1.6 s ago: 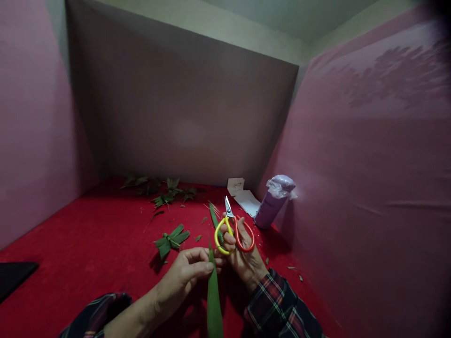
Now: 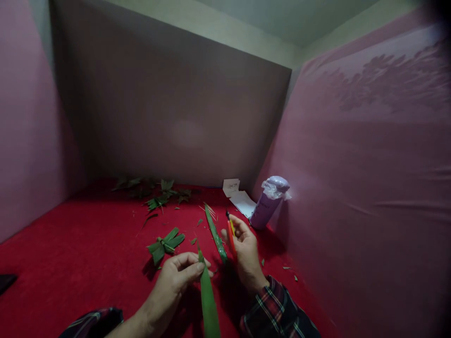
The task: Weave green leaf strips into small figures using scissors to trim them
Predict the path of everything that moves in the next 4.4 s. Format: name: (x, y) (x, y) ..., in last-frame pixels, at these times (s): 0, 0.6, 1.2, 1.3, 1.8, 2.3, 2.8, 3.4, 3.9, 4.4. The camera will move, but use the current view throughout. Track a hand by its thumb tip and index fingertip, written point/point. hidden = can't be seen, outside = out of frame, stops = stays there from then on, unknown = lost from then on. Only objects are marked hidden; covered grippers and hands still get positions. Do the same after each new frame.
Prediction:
scissors with red and yellow handles: (231, 233) (209, 246) (231, 237) (216, 250) (215, 250) (220, 246) (208, 258) (208, 257) (203, 270) (201, 277)
long broad green leaf: (208, 297) (206, 296) (198, 292) (198, 294) (210, 294) (200, 276) (183, 234) (158, 215) (132, 209) (133, 208)
left hand: (206, 264)/(207, 271) (205, 265)/(200, 270) (196, 250)/(193, 261) (195, 251)/(192, 260) (203, 262)/(203, 273) (203, 270)/(195, 275) (190, 250)/(190, 247) (172, 234)/(170, 234) (149, 220)/(142, 223) (149, 221)/(144, 223)
right hand: (224, 231)/(232, 216) (208, 254)/(209, 235) (221, 239)/(227, 227) (206, 257)/(213, 242) (204, 266)/(210, 246) (208, 245)/(218, 237) (195, 271)/(207, 247) (196, 268)/(206, 247) (196, 297)/(201, 272) (188, 298)/(197, 281)

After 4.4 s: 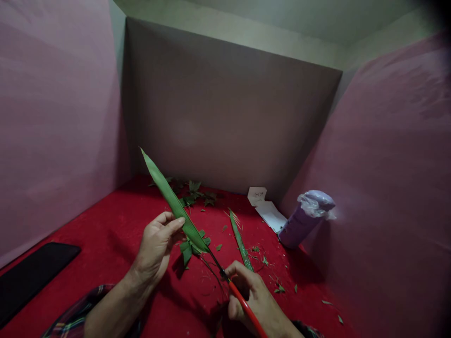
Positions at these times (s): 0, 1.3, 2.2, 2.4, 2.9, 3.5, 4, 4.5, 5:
left hand: (187, 220)/(182, 220) (192, 222)/(187, 223) (193, 223)/(188, 224) (192, 223)/(187, 224) (193, 224)/(188, 224) (196, 227)/(190, 223) (195, 227)/(189, 222) (197, 229)/(192, 221) (198, 231)/(193, 222)
right hand: (221, 306)/(228, 290) (235, 300)/(229, 290) (233, 300)/(228, 290) (233, 303)/(230, 293) (227, 303)/(229, 285) (221, 299)/(228, 285) (220, 307)/(227, 280) (225, 304)/(226, 285) (229, 301)/(226, 286)

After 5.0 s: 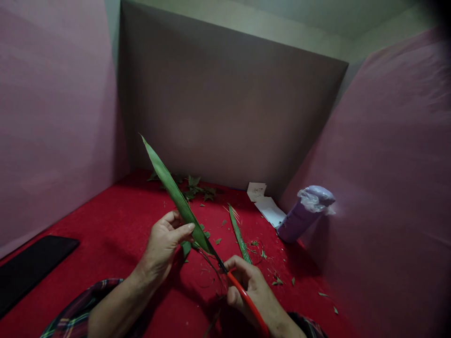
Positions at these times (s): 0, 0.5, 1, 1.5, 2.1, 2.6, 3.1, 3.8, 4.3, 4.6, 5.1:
long broad green leaf: (178, 197) (177, 197) (178, 197) (182, 201) (182, 202) (184, 205) (186, 206) (189, 211) (194, 219) (197, 224) (198, 227)
left hand: (197, 225)/(192, 216) (197, 224)/(191, 217) (196, 225)/(191, 218) (199, 227)/(194, 221) (201, 228)/(195, 222) (201, 230)/(196, 224) (203, 232)/(198, 226) (204, 234)/(200, 229) (207, 241)/(203, 233) (209, 246)/(206, 237) (210, 248)/(209, 237)
right hand: (227, 293)/(224, 279) (226, 295)/(224, 278) (222, 289)/(225, 276) (228, 296)/(223, 279) (226, 288)/(224, 276) (223, 291)/(221, 280) (222, 289)/(222, 280) (222, 290)/(222, 279) (221, 292)/(221, 280) (223, 291)/(221, 279) (218, 302)/(222, 276)

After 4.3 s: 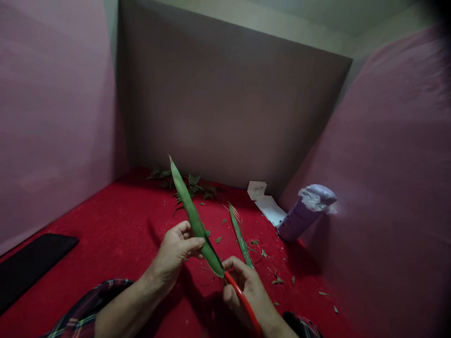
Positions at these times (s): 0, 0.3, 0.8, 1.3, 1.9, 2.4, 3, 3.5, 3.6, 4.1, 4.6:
long broad green leaf: (194, 218) (197, 222) (198, 226) (201, 233) (205, 244) (207, 247) (212, 257) (217, 264) (216, 264) (213, 263) (215, 267)
left hand: (207, 240)/(203, 232) (209, 244)/(206, 236) (210, 246)/(209, 235) (212, 251)/(210, 236) (208, 234)/(210, 234) (207, 235)/(207, 240) (213, 243)/(212, 247) (220, 254)/(215, 254) (214, 243)/(213, 243) (206, 234)/(207, 234) (211, 244)/(210, 245)
right hand: (221, 291)/(221, 279) (223, 290)/(221, 278) (218, 301)/(222, 275) (210, 308)/(220, 278) (211, 296)/(222, 278) (209, 302)/(222, 280) (210, 295)/(219, 276) (211, 294)/(221, 275) (209, 299)/(221, 278) (209, 304)/(220, 279) (210, 295)/(220, 275)

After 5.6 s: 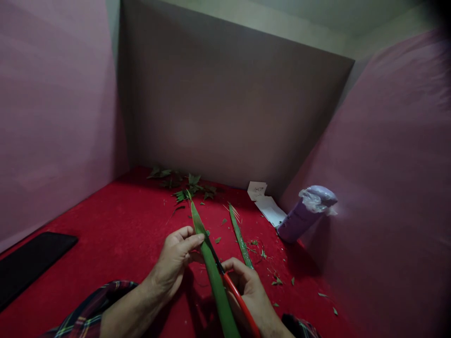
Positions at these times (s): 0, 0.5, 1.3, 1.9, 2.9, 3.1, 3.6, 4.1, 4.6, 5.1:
thin green leaf strip: hidden hidden hidden hidden hidden hidden hidden (228, 254) (226, 254) (226, 269)
left hand: (205, 236)/(205, 239) (208, 237)/(206, 242) (210, 241)/(209, 244) (209, 241)/(209, 244) (210, 243)/(207, 248) (211, 243)/(207, 247) (213, 247)/(207, 251) (217, 250)/(212, 254) (210, 240)/(208, 243) (210, 239)/(210, 242)
right hand: (218, 291)/(219, 280) (210, 296)/(218, 278) (210, 298)/(218, 277) (210, 292)/(218, 275) (210, 290)/(218, 272) (209, 289)/(219, 270) (209, 290)/(220, 267) (213, 286)/(221, 267) (214, 285)/(217, 272) (215, 304)/(219, 274)

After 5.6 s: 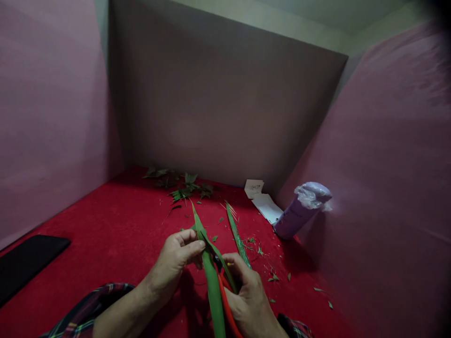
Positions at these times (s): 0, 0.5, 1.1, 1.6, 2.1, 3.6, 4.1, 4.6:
scissors with red and yellow handles: (221, 277) (221, 277) (223, 278) (224, 278) (224, 277) outside outside (231, 322)
long broad green leaf: (211, 274) (212, 275) (213, 274) (214, 276) (215, 276) (192, 275) (188, 276) (192, 277)
thin green leaf strip: (224, 265) (224, 265) (224, 268) (225, 266) (229, 263) (238, 279) hidden hidden
left hand: (206, 242)/(205, 247) (207, 243)/(205, 249) (206, 241)/(201, 249) (209, 244)/(202, 251) (207, 241)/(201, 248) (188, 236)/(179, 247) (185, 229)/(178, 239) (192, 236)/(184, 243)
right hand: (212, 285)/(215, 272) (212, 286)/(216, 273) (211, 283)/(213, 274) (210, 287)/(214, 273) (215, 295)/(216, 271) outside/(287, 299) (421, 292)/(444, 268) outside/(226, 318)

